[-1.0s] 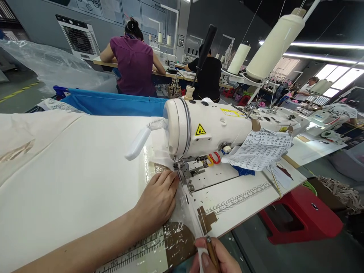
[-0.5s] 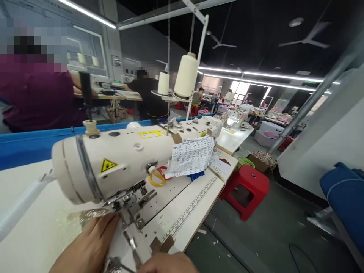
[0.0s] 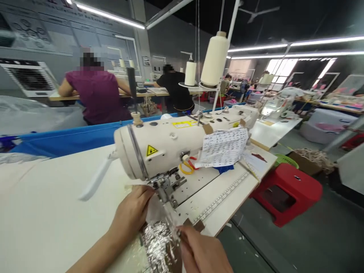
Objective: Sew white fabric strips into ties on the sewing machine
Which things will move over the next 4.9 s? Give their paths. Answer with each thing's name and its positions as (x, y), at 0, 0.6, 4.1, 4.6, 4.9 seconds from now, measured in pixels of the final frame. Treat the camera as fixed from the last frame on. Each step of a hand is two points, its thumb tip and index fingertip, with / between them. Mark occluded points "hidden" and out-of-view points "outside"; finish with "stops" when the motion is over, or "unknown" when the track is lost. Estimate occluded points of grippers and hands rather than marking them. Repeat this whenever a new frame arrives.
wooden-handled awl: (178, 233) (164, 208) hidden (185, 231) (179, 223)
white fabric strip: (159, 212) (157, 213) (173, 261) (167, 257) (164, 252)
left hand: (147, 197)/(154, 196) (151, 196)/(152, 199) (144, 206)/(159, 199) stops
right hand: (178, 239)/(172, 226) (170, 224)/(164, 209) unknown

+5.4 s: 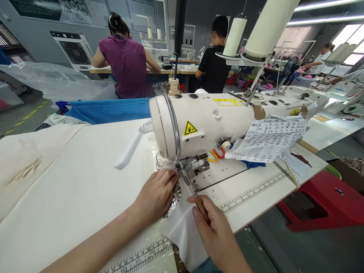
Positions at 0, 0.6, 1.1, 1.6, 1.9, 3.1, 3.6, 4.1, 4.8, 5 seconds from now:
wooden-handled awl: (198, 202) (177, 208) (197, 199) (188, 189) (186, 188) (188, 187) (186, 187) (187, 185) (204, 242) (211, 241)
white fabric strip: (183, 224) (171, 231) (180, 209) (177, 203) (177, 204) (177, 201) (176, 201) (176, 201) (186, 231) (190, 230)
left hand: (172, 185)/(180, 178) (174, 181)/(181, 174) (174, 171)/(175, 175) (175, 170)/(176, 175) (175, 171)/(176, 174) (174, 171)/(175, 173) (174, 173)/(176, 171) (173, 171)/(175, 174) (175, 185)/(183, 180) (175, 190)/(183, 179)
right hand: (194, 205)/(187, 202) (181, 218)/(169, 204) (198, 206)/(193, 194) (194, 197)/(188, 187) (193, 196)/(187, 186) (193, 197)/(187, 185) (192, 197)/(187, 185) (190, 195)/(187, 184) (214, 252)/(201, 240) (217, 248)/(204, 235)

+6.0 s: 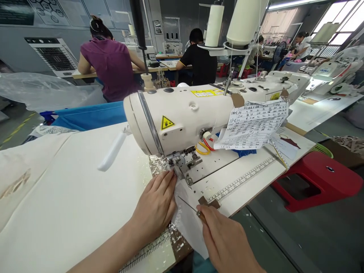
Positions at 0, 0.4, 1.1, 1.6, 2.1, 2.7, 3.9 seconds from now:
wooden-handled awl: (200, 215) (195, 213) (187, 199) (190, 207) (210, 210) (211, 209) (174, 194)
white fabric strip: (187, 214) (186, 210) (177, 199) (179, 202) (181, 190) (173, 179) (154, 159)
left hand: (173, 195)/(179, 177) (174, 200)/(182, 182) (167, 183)/(172, 171) (176, 192)/(179, 177) (177, 196)/(180, 178) (178, 198)/(181, 180) (172, 185)/(174, 174)
right hand: (207, 221)/(195, 209) (203, 219)/(190, 206) (192, 207)/(182, 196) (195, 213)/(184, 202) (207, 210)/(198, 202) (207, 210)/(199, 202) (180, 201)/(172, 196)

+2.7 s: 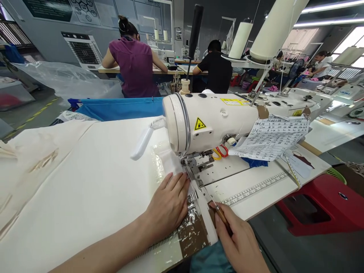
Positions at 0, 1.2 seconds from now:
wooden-handled awl: (221, 214) (186, 192)
white fabric strip: (185, 178) (169, 156)
left hand: (188, 197)/(191, 180) (183, 184)/(185, 174)
right hand: (217, 214)/(208, 204) (192, 200)/(183, 194)

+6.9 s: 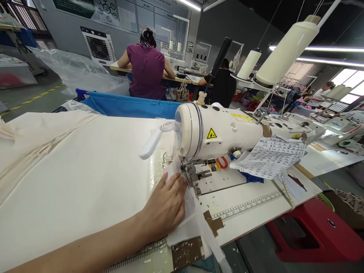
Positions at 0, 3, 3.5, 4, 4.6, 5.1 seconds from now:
wooden-handled awl: hidden hidden hidden (201, 225) (193, 194) (191, 192)
white fabric strip: (192, 216) (192, 213) (194, 213) (186, 204) (186, 196) (185, 197)
left hand: (183, 200)/(188, 185) (182, 196)/(187, 182) (179, 186)/(185, 178) (176, 174)/(180, 177) (179, 176)/(182, 177) (180, 175)/(182, 176)

